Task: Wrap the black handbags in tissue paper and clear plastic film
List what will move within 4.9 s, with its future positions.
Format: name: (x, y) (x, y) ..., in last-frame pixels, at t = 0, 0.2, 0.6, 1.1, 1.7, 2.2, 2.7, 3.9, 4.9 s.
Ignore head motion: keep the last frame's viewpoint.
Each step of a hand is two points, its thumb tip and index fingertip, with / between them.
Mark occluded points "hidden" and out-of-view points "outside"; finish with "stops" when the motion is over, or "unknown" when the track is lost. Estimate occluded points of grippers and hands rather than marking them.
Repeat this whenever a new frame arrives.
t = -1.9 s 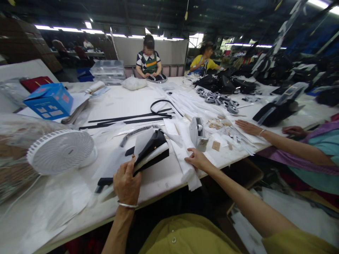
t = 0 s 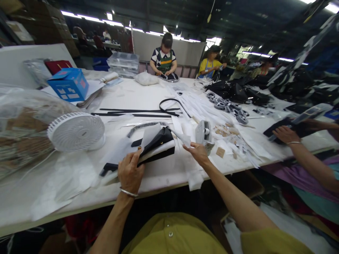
black handbag with tissue-covered flap: (148, 147) (149, 145) (147, 144) (146, 149) (145, 151) (149, 150) (149, 151) stops
clear plastic film strip: (185, 143) (171, 174) (164, 172) (153, 191) (153, 191) (165, 134) (161, 134) (168, 160) (168, 163)
long white foam strip: (151, 154) (150, 153) (146, 149) (146, 164) (143, 172) (143, 172) (143, 172) (143, 172) hidden
left hand: (140, 161)/(141, 150) (140, 159)/(140, 149) (138, 156)/(135, 148) (144, 164)/(150, 153) (151, 167)/(156, 160) (150, 168)/(156, 160) (150, 168)/(156, 160) (150, 181)/(157, 168) (170, 157)/(172, 157)
right hand: (182, 146)/(182, 147) (164, 166)/(163, 167) (162, 162)/(161, 152) (168, 176)/(164, 167) (159, 150)/(157, 141) (162, 134)/(166, 136) (159, 131)/(162, 131) (167, 167)/(160, 163) (166, 169)/(158, 167)

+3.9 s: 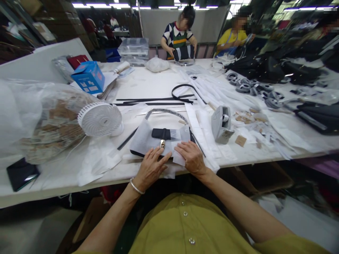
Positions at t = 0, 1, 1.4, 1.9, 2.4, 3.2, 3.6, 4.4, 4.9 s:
clear plastic film strip: (181, 147) (182, 149) (184, 149) (180, 143) (176, 140) (189, 177) (185, 177) (181, 145) (182, 147)
left hand: (164, 165)/(171, 154) (184, 144)/(186, 144) (181, 157)/(183, 148) (179, 147)/(183, 146) (177, 140)/(180, 140) (178, 140)/(180, 141) (176, 137)/(177, 139) (178, 145)/(179, 146) (179, 153)/(181, 153)
right hand: (181, 153)/(174, 149) (179, 154)/(172, 152) (180, 152)/(178, 150) (185, 172)/(185, 168) (182, 168)/(176, 168) (193, 190)/(187, 190) (185, 194)/(182, 194) (181, 164)/(182, 150) (184, 162)/(181, 151)

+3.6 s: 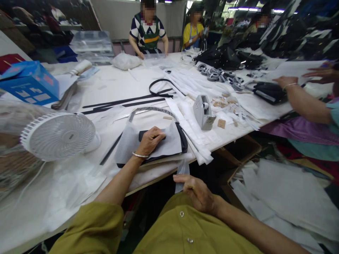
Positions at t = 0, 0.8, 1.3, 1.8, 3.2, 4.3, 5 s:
black handbag with tissue-covered flap: (151, 143) (151, 143) (150, 141) (151, 142) (149, 143) (143, 141) (146, 140)
clear plastic film strip: (183, 173) (170, 142) (172, 143) (171, 141) (179, 170) (169, 141) (169, 140)
long white foam strip: (146, 166) (146, 166) (146, 166) (146, 166) (151, 158) (145, 157) (139, 173)
left hand: (165, 135)/(166, 136) (168, 143)/(170, 143) (172, 151)/(173, 151) (168, 164)/(175, 153) (163, 151)/(172, 141) (159, 140)/(166, 132) (164, 145)/(169, 139)
right hand: (187, 191)/(184, 192) (175, 161)/(174, 146) (178, 158)/(173, 147) (178, 158)/(172, 148) (176, 185)/(183, 185) (171, 165)/(167, 155) (173, 162)/(170, 156)

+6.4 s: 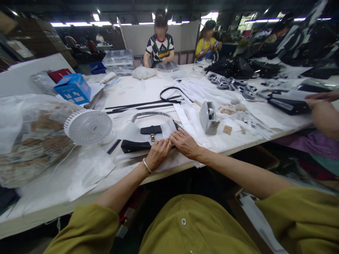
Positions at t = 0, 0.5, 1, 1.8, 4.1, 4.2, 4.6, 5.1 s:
black handbag with tissue-covered flap: (150, 136) (144, 136) (143, 129) (149, 137) (150, 139) (151, 138) (146, 141) (146, 139)
clear plastic film strip: (168, 130) (164, 127) (174, 144) (171, 135) (171, 136) (169, 135) (160, 130) (160, 130)
long white foam strip: (148, 153) (142, 149) (142, 135) (146, 161) stops
white rectangular foam pad: hidden hidden hidden hidden hidden (247, 152) (145, 132) (146, 140)
left hand: (168, 147)/(171, 141) (164, 142)/(167, 133) (156, 132)/(157, 121) (166, 150)/(171, 143) (168, 150)/(171, 147) (169, 152)/(171, 146) (167, 150)/(168, 145) (160, 148)/(158, 149)
right hand: (173, 141)/(169, 138) (171, 134)/(166, 131) (184, 154)/(182, 150) (180, 173)/(181, 174) unknown

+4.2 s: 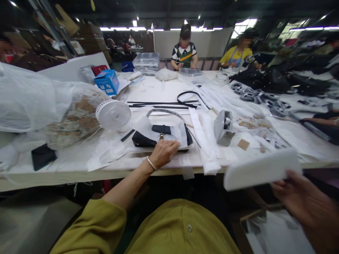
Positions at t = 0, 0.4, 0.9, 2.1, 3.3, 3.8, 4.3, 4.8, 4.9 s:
clear plastic film strip: (179, 134) (172, 128) (172, 128) (172, 128) (172, 128) (170, 131) (175, 128) stops
long white foam strip: (154, 153) (154, 153) (154, 153) (149, 169) hidden hidden hidden hidden hidden
white rectangular foam pad: (262, 170) (158, 127) (157, 136) (159, 135) (161, 135) stops
left hand: (176, 151)/(180, 146) (175, 149)/(177, 144) (168, 145)/(167, 146) (161, 141)/(162, 139) (158, 139)/(161, 139) (157, 144)/(162, 142) (161, 142)/(163, 138) (165, 141)/(168, 138) (165, 139)/(168, 137)
right hand: (264, 163)/(268, 159) (173, 127)/(176, 128) (171, 135)/(174, 135) (169, 174)/(162, 169) (180, 139)/(173, 129) (177, 133)/(166, 125) (177, 125)/(175, 126) (176, 128)/(173, 127) (177, 130)/(172, 129)

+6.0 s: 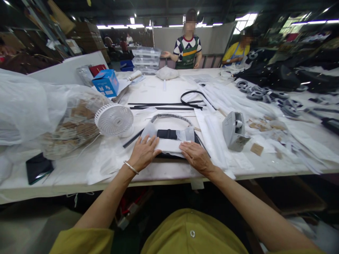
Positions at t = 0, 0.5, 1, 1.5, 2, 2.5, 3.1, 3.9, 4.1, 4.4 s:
clear plastic film strip: (182, 135) (182, 136) (183, 135) (182, 135) (187, 135) (184, 135) (184, 136) (196, 181) (196, 182) (173, 179)
left hand: (159, 149)/(160, 139) (159, 150)/(161, 139) (150, 147)/(147, 133) (155, 145)/(160, 138) (180, 154)/(183, 144) (180, 153)/(183, 144) (179, 153)/(184, 145) (179, 157)/(183, 151) stops
right hand: (183, 152)/(178, 147) (183, 152)/(178, 148) (184, 153)/(179, 148) (184, 157)/(180, 148) (193, 138)/(191, 137) (188, 132)/(189, 127) (187, 129)/(185, 124) (200, 178)/(192, 171) (206, 184)/(194, 178) (182, 178)/(170, 176)

